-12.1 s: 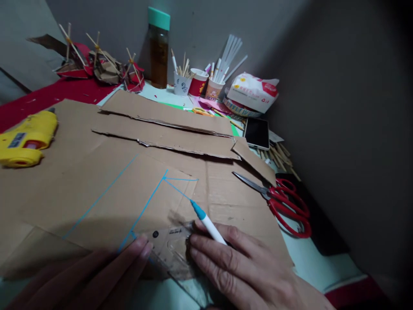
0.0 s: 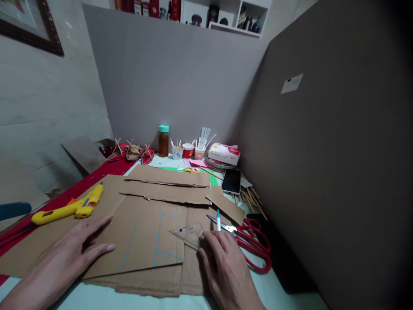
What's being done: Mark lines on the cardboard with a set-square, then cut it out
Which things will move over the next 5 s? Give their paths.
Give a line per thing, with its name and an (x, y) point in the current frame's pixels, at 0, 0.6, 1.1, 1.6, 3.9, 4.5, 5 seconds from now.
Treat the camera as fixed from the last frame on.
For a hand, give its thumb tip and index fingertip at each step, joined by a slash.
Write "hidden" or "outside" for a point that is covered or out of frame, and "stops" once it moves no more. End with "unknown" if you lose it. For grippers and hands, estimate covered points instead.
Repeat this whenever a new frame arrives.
cardboard sheet with blue lines: (139, 236) (138, 236) (129, 238) (119, 239) (158, 198) (156, 193) (152, 190)
white marker with blue tip: (219, 222) (218, 223) (218, 223) (215, 221) (209, 204) (200, 208) (200, 208)
large red-handled scissors: (245, 240) (245, 240) (245, 240) (245, 240) (245, 240) (237, 237) (239, 238)
right hand: (205, 248)/(200, 239) (205, 248)/(200, 240) (206, 247)/(200, 240) (203, 250)/(198, 239) (213, 209)/(207, 215) (255, 247)/(239, 231) (234, 250)/(228, 226)

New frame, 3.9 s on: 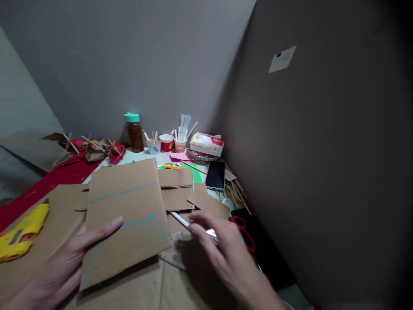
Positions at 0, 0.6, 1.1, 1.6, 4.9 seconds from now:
cardboard sheet with blue lines: (124, 215) (118, 212) (110, 209) (100, 205) (96, 210)
white marker with blue tip: (185, 223) (174, 231) stops
large red-handled scissors: (239, 241) (220, 237) (221, 251) (179, 267) (167, 259)
left hand: (129, 225)/(122, 208) (124, 223)/(119, 202) (116, 221)/(114, 201) (105, 206)/(111, 203) (107, 226)/(98, 192)
right hand: (191, 224)/(185, 229) (238, 246)/(223, 231) (216, 273)/(210, 234) (156, 297)/(165, 259) (141, 262)/(158, 249)

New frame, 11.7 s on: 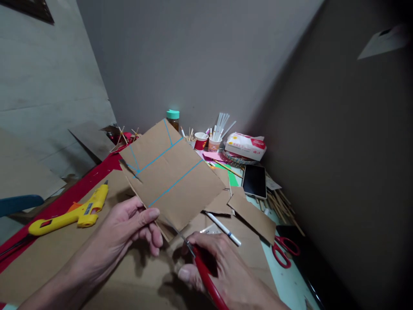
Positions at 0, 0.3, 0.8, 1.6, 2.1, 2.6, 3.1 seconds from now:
cardboard sheet with blue lines: (170, 177) (165, 174) (165, 177) (165, 179) (170, 183) (176, 189) (175, 189)
large red-handled scissors: (200, 263) (196, 258) (193, 254) (191, 260) (191, 258) (198, 262) (193, 263)
left hand: (165, 210)/(153, 224) (165, 205)/(153, 216) (169, 209)/(151, 224) (173, 219)/(157, 241) (175, 223)/(159, 250) (167, 214)/(160, 241) (166, 219)/(156, 252)
right hand: (174, 275)/(197, 273) (178, 258)/(194, 268) (170, 263)/(196, 267) (166, 266)/(195, 270) (161, 260)/(196, 272) (158, 285)/(198, 274) (156, 277)/(195, 273)

